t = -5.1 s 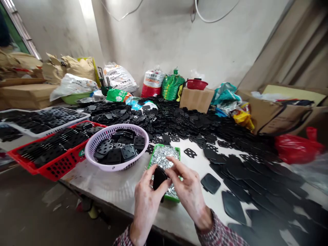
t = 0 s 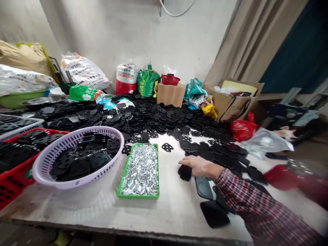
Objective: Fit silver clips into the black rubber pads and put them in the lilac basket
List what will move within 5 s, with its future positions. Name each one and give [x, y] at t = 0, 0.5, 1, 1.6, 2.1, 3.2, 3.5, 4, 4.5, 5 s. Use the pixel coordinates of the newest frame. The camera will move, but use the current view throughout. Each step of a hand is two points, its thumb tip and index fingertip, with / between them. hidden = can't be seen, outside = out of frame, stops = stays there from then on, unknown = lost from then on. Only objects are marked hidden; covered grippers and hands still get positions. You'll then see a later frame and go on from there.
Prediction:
solid black pad: [185, 172] [180, 171] [151, 179] [141, 179] [144, 176] [145, 176] [148, 182] [149, 177] [153, 175] [155, 184]
black plate with holes: [167, 148] [167, 148] [167, 146] [168, 154] [165, 165] [163, 195] [167, 197] [159, 173] [154, 171] [155, 181]
right hand: [191, 171]/[179, 163] [189, 171]/[180, 165] [166, 145]/[167, 149] [173, 160]/[170, 152] [165, 163]/[159, 158] [160, 179]/[155, 177] [157, 178]/[161, 189] [164, 171]/[162, 158] [159, 179]/[151, 169] [162, 175]/[158, 163]

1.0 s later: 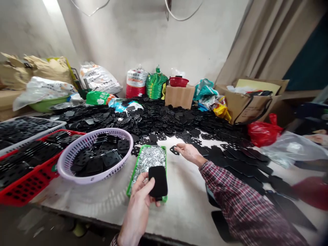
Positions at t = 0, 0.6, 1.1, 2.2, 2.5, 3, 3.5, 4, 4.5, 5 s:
solid black pad: [158, 182] [149, 182] [151, 179] [153, 178] [155, 185] [157, 180] [160, 178] [162, 188] [159, 192] [133, 185]
black plate with holes: [175, 150] [177, 158] [173, 169] [171, 200] [174, 202] [167, 177] [162, 174] [163, 184] [160, 189] [133, 182]
left hand: [154, 178]/[155, 174] [147, 178]/[148, 173] [147, 175]/[150, 171] [156, 181]/[142, 162] [157, 187]/[154, 175] [155, 181]/[154, 173] [156, 182]/[154, 176] [161, 182]/[160, 175] [158, 186]/[157, 181] [132, 182]/[133, 178]
right hand: [174, 148]/[175, 152] [181, 164]/[178, 156] [173, 167]/[167, 162] [167, 182]/[163, 181] [165, 181]/[169, 193] [171, 174]/[170, 161] [166, 183]/[158, 172] [169, 179]/[165, 167] [161, 184]/[160, 185] [154, 178]/[152, 182]

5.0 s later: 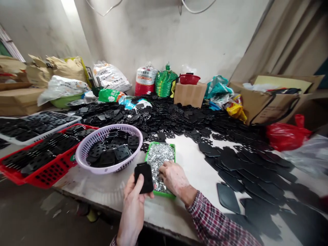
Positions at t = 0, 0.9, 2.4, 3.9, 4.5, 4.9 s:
solid black pad: [144, 178] [157, 184] [160, 183] [162, 191] [142, 185] [146, 187]
black plate with holes: [144, 176] [157, 181] [160, 180] [162, 188] [142, 183] [147, 185]
small silver clip: hidden [167, 168] [166, 167] [159, 172] hidden hidden
left hand: [144, 175]/[144, 172] [156, 177]/[158, 175] [160, 178]/[161, 173] unknown
right hand: [163, 174]/[162, 178] [167, 159]/[166, 163] [168, 168]/[163, 159] [164, 169]/[158, 169] [166, 171]/[164, 177] [166, 172]/[164, 176]

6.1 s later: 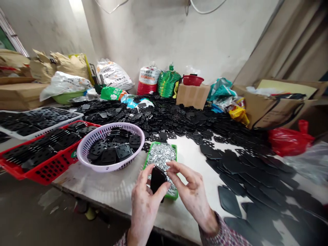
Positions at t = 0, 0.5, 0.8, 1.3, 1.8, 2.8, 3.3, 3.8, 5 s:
solid black pad: [158, 181] [156, 178] [153, 181] [137, 184] [132, 165] [129, 122] [125, 132] hidden hidden
black plate with holes: [159, 180] [157, 177] [154, 179] [138, 182] [133, 163] [129, 122] hidden hidden hidden
solid black pad: [229, 201] [229, 201] [229, 201] hidden hidden hidden hidden hidden [201, 181]
left hand: [164, 181]/[153, 165] [160, 178]/[150, 163] [159, 183]/[153, 165] [135, 185]/[142, 165] [133, 166]/[132, 152] unknown
right hand: [169, 171]/[167, 165] [167, 172]/[162, 158] [157, 174]/[153, 166] [141, 170]/[133, 169] [134, 152]/[130, 155] [132, 118]/[135, 121] [126, 128]/[129, 128] [137, 128]/[136, 129] [211, 190]/[197, 172]

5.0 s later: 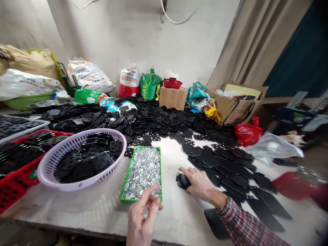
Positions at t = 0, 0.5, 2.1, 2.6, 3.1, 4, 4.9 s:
solid black pad: [183, 181] [172, 206] [138, 179] [138, 179] [141, 181] [150, 190] [144, 190]
black plate with holes: hidden hidden [155, 137] [165, 150] [165, 163] [150, 187] [144, 187]
left hand: [158, 198]/[159, 188] [166, 196]/[168, 193] [137, 175]/[134, 171] [135, 176]/[129, 173] [138, 177]/[138, 174] [153, 186]/[151, 185] unknown
right hand: [194, 187]/[181, 172] [189, 204]/[181, 190] [156, 141]/[156, 140] [165, 154]/[164, 153] [170, 158]/[167, 165] [154, 179]/[152, 179] [149, 177]/[147, 184]

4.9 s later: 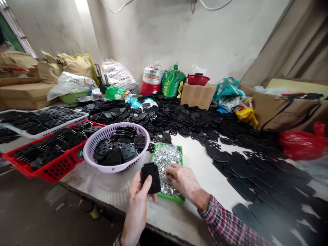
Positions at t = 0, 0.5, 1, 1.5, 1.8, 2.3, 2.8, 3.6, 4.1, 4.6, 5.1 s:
solid black pad: [169, 185] [166, 184] [168, 184] [168, 185] [167, 185] [168, 191] [153, 186] [163, 181] [167, 183] [156, 201] [116, 184]
black plate with holes: [169, 182] [166, 182] [168, 182] [168, 182] [167, 182] [169, 189] [154, 184] [164, 179] [168, 182] [158, 197] [117, 181]
right hand: [171, 174]/[169, 180] [173, 166]/[173, 168] [176, 168]/[176, 172] [177, 169]/[175, 174] [175, 172]/[171, 169] [172, 178]/[167, 165] [167, 176]/[166, 182] [175, 173]/[169, 162] [180, 177]/[168, 158] [160, 189]/[151, 184] [117, 170]/[111, 172]

